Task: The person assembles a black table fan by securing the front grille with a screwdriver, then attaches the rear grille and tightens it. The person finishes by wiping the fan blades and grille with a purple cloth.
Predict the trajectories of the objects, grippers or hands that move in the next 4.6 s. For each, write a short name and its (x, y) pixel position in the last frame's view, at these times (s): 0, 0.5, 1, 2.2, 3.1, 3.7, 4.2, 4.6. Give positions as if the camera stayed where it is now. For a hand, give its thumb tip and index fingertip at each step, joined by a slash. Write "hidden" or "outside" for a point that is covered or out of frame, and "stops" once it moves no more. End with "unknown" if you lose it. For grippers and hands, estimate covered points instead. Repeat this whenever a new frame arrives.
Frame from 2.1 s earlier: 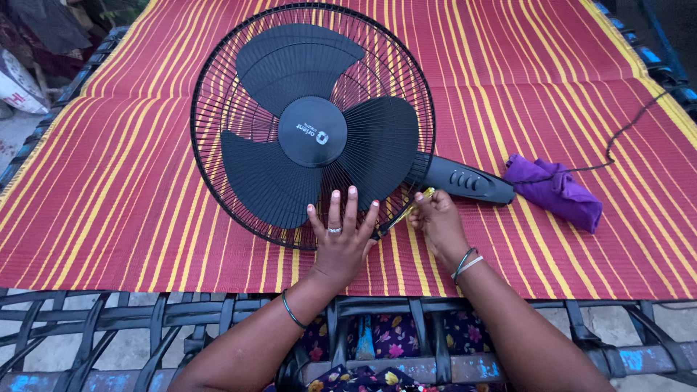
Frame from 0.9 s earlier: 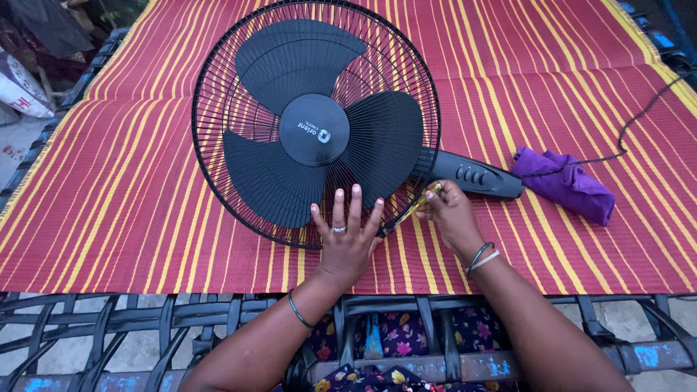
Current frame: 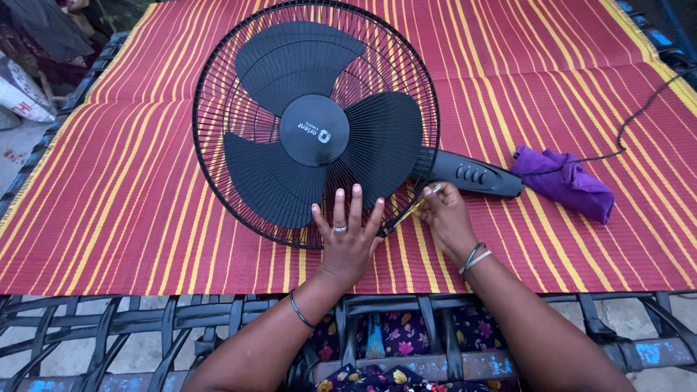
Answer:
yellow-handled screwdriver: (415, 207) (415, 205) (415, 205) (414, 205) (415, 204) (416, 206) (415, 207) (416, 222)
right hand: (427, 189)/(429, 188) (431, 188)/(428, 181) (428, 187)/(427, 190) (425, 194)/(425, 181) (423, 190)/(422, 186) (425, 193)/(425, 188) (422, 190)/(427, 194) (415, 235)/(415, 231)

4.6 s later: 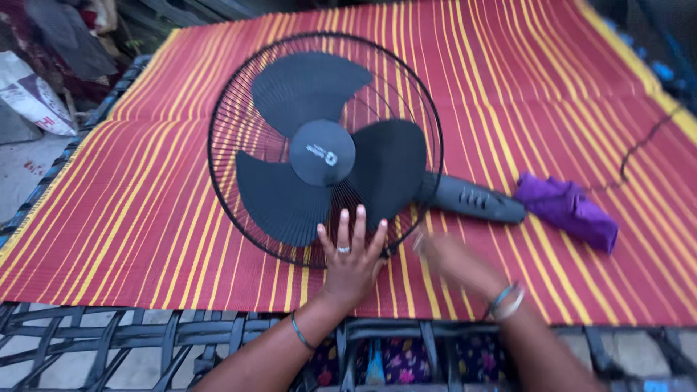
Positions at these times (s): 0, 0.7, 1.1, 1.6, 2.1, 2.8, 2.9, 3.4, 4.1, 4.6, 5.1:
black table fan: (322, 154) (342, 162) (340, 160) (353, 167) (356, 177) (344, 172) (344, 172) (337, 165) (342, 163) (338, 164) (352, 171)
yellow-handled screwdriver: (418, 243) (462, 291) (432, 285) hidden hidden hidden hidden (506, 221) (509, 212) stops
purple cloth: (568, 210) (568, 210) (568, 210) (568, 210) (568, 210) (568, 210) (568, 210) (568, 210) (568, 210) (552, 186) (520, 132)
left hand: (385, 261)/(384, 222) (390, 270)/(389, 232) (391, 269)/(391, 229) (396, 269)/(401, 237) (408, 264)/(413, 233) (185, 138)/(191, 143) (197, 158)/(223, 150) (200, 179)/(232, 168) (200, 184)/(235, 172) (210, 172)/(249, 160) (219, 184)/(245, 153)
right hand: (417, 256)/(417, 252) (407, 306)/(408, 301) (393, 313)/(393, 310) (386, 319)/(387, 314) (403, 329)/(402, 320) (486, 190)/(485, 197) (482, 201)/(481, 202) (464, 238)/(460, 234) (515, 240)/(499, 226) (565, 204)/(579, 175) (524, 151)/(533, 140)

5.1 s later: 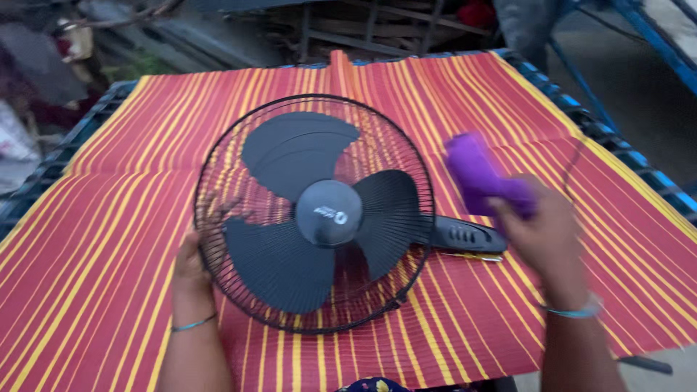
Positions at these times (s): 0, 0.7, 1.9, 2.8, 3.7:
black table fan: (328, 213) (340, 210) (347, 203) (331, 198) (351, 206)
purple cloth: (485, 177) (247, 274) (275, 262) (426, 209) (382, 119)
left hand: (189, 238)/(216, 201) (185, 231)/(237, 216) (192, 222)/(252, 207) (183, 226)/(219, 188) (200, 232)/(237, 206)
right hand: (491, 201)/(498, 190) (246, 341)/(215, 320) (267, 319)/(250, 302) (421, 246)/(418, 224) (368, 108)/(372, 89)

